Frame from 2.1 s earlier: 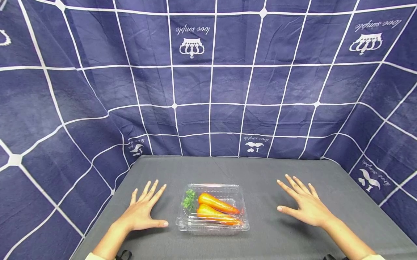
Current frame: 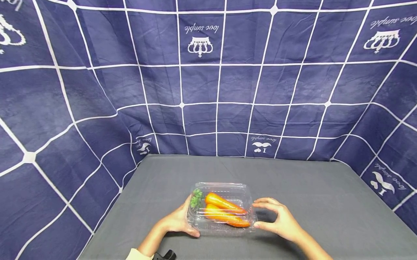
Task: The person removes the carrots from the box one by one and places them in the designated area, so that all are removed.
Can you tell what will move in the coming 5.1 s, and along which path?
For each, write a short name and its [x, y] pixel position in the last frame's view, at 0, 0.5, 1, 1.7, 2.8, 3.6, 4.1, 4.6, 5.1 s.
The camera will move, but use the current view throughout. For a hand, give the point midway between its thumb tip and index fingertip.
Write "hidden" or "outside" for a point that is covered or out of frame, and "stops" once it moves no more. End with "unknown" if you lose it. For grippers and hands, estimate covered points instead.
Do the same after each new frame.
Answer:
right hand: [253, 219] [253, 200] [252, 178] [249, 165] [243, 181] [244, 180] [231, 180] [219, 193] [215, 202]

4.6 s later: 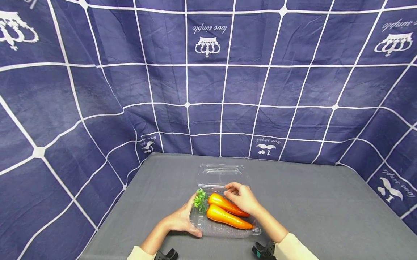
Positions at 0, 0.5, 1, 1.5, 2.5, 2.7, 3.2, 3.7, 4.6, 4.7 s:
orange carrot with green top: [227, 204] [227, 204] [226, 204] [226, 202] [240, 194] [246, 194] [257, 195] [268, 200] [271, 210] [271, 211]
right hand: [222, 194] [218, 203] [219, 206] [219, 203] [237, 189] [243, 188] [257, 188] [268, 194] [271, 205] [271, 206]

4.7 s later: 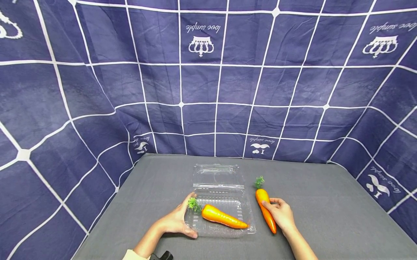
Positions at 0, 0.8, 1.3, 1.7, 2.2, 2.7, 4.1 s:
right hand: [265, 204] [266, 207] [265, 200] [250, 195] [229, 199] [218, 206] [215, 217]

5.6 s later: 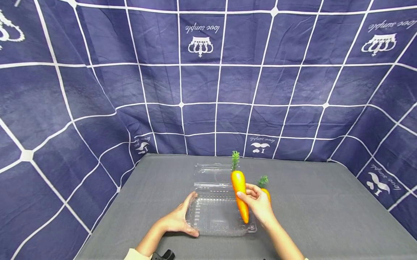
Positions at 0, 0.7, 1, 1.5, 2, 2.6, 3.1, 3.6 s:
orange carrot with green top: [240, 194] [267, 195] [277, 197] [285, 201] [294, 204] [295, 209] stops
right hand: [240, 192] [268, 192] [279, 193] [287, 197] [295, 202] [297, 205] [296, 209] [298, 210]

